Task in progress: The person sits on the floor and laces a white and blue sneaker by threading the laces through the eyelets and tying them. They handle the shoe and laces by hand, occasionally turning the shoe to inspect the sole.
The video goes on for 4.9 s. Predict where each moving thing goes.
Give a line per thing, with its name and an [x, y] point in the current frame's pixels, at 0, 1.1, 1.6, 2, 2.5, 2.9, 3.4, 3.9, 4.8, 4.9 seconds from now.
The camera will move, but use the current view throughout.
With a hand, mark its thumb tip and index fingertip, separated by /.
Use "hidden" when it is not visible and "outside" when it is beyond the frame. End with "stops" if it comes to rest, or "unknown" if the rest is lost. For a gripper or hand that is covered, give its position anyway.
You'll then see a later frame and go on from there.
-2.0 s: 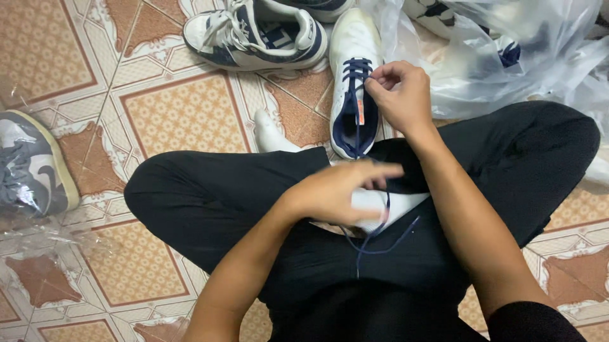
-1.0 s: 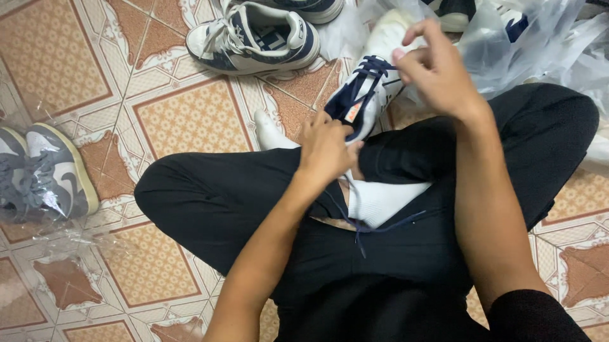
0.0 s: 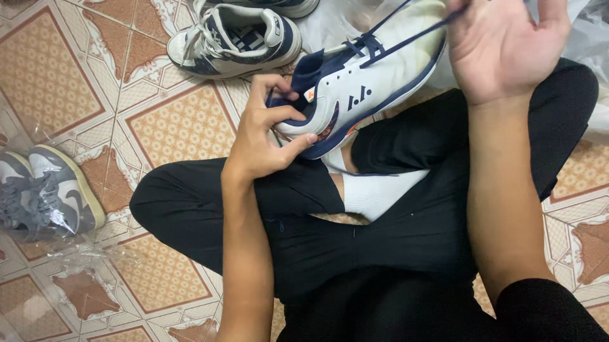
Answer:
white and blue sneaker: [360, 84] [333, 127] [328, 129] [319, 144] [302, 89] [304, 90] [309, 97] [321, 118] [329, 72] [330, 68]
navy blue shoelace: [390, 46] hidden [416, 42] [419, 29] [424, 11] [425, 11] [422, 10] [368, 23] [375, 25] [373, 20]
left hand: [316, 136]/[305, 124] [266, 137]/[264, 138] [249, 106]/[267, 112] [242, 132]/[253, 123] [218, 101]/[244, 91] [221, 101]/[241, 98] [229, 117]/[261, 95] [290, 153]/[270, 154] [358, 120]/[344, 132] [357, 120]/[342, 125]

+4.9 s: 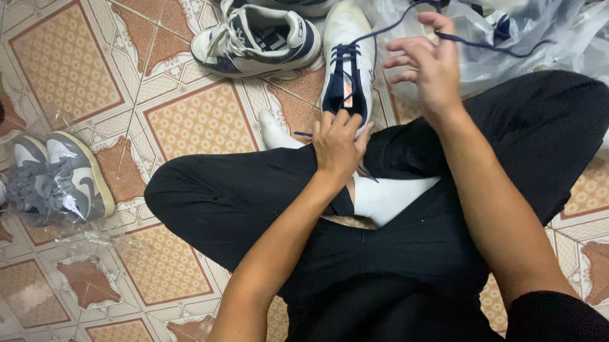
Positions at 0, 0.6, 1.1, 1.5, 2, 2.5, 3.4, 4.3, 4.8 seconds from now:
white and blue sneaker: [348, 71] [348, 71] [348, 71] [344, 73] [368, 85] [381, 93] [357, 100] [361, 92] [374, 75]
navy blue shoelace: [395, 26] [414, 27] [383, 59] [345, 57] [367, 77] [385, 101] [376, 87] [371, 106] [382, 96]
left hand: [372, 123]/[356, 127] [386, 138]/[378, 133] [387, 147]/[372, 144] [342, 96]/[331, 82] [357, 104]/[351, 95] [359, 134]/[349, 125] [341, 133]/[330, 130] [346, 130]/[334, 127] [348, 124]/[341, 121]
right hand: [405, 41]/[420, 20] [509, 45]/[505, 50] [405, 74]/[408, 51] [336, 66]/[343, 45] [359, 77]/[376, 68] [408, 71]/[419, 70] [395, 45]/[410, 31] [365, 128]/[364, 129] [365, 100]/[369, 116]

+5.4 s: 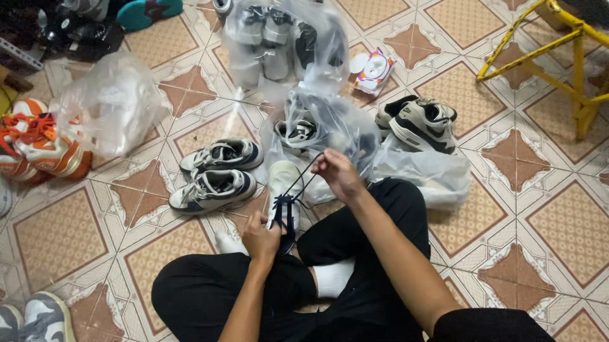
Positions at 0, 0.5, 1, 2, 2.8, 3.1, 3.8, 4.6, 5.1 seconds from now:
white and blue sneaker: [284, 203] [287, 205] [289, 198] [289, 198] [286, 199] [281, 201] [267, 203] stops
navy blue shoelace: [293, 193] [289, 203] [289, 202] [291, 200] [284, 202] [281, 203] [271, 198] stops
right hand: [322, 153]/[320, 157] [300, 208]/[304, 196] [285, 209]/[290, 202] [298, 198]/[293, 180] [285, 189]/[284, 189] [311, 167]/[311, 166] [278, 208]/[281, 194] [276, 218]/[275, 213] [282, 198]/[282, 197]

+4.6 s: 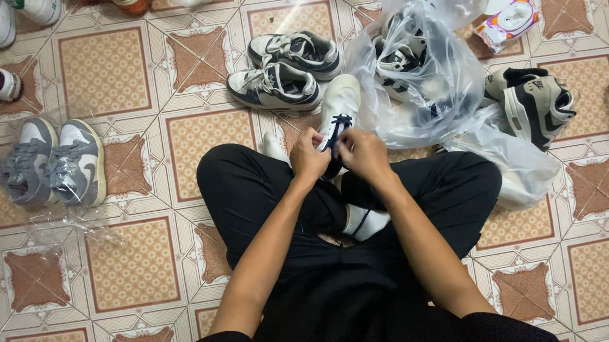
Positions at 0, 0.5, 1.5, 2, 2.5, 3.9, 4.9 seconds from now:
white and blue sneaker: [337, 122] [341, 126] [358, 133] [327, 120] [358, 125] [352, 119] [354, 128]
navy blue shoelace: [342, 123] [345, 126] [428, 133] [427, 128] [426, 128] [416, 127] [380, 126]
left hand: [326, 147]/[321, 141] [328, 151]/[324, 142] [335, 149]/[328, 146] [313, 144]/[311, 141] [339, 153]/[334, 148] [334, 150]/[330, 144] [330, 146]/[329, 144]
right hand: [341, 145]/[340, 139] [354, 126]/[356, 125] [524, 93]/[531, 103] [546, 121]/[553, 127] [355, 146]/[353, 137] [336, 125]/[346, 109] [400, 109]/[398, 121]

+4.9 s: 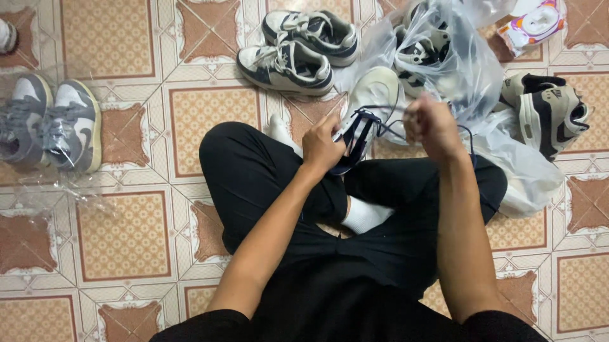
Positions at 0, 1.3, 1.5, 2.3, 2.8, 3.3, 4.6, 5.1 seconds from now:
white and blue sneaker: [364, 118] [372, 122] [372, 123] [383, 149] [364, 116] [370, 119] [342, 108] [348, 107]
navy blue shoelace: [392, 119] [442, 126] [388, 117] [427, 96] [368, 122] [376, 124] [426, 67] hidden
left hand: [337, 134]/[337, 132] [345, 142]/[342, 139] [345, 144]/[343, 139] [365, 162]/[370, 150] [352, 143]/[338, 132] [349, 143]/[341, 135] [340, 131]/[331, 110] [342, 134]/[335, 110]
right hand: [415, 103]/[411, 115] [375, 122]/[377, 128] [403, 110]/[401, 109] [447, 69]/[447, 72] [383, 237]/[375, 226] [376, 125]/[379, 116] [490, 29]/[485, 30] unknown

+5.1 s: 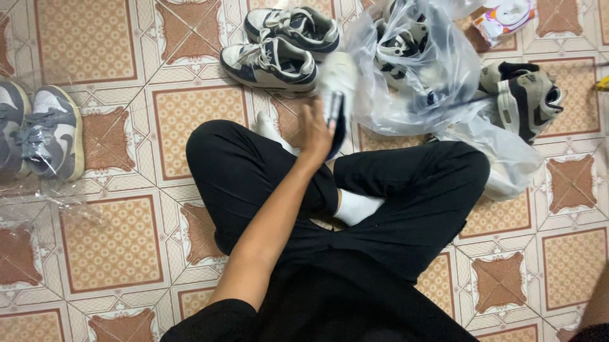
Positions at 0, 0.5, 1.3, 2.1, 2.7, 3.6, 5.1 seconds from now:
navy blue shoelace: hidden hidden [439, 209] [416, 186] [374, 231] [313, 197] [354, 181]
left hand: [330, 130]/[322, 106] [330, 122]/[319, 99] [372, 235]/[376, 246] [302, 177]/[299, 208] [390, 220]/[367, 256] [267, 144]/[261, 178] [370, 199]/[362, 168]

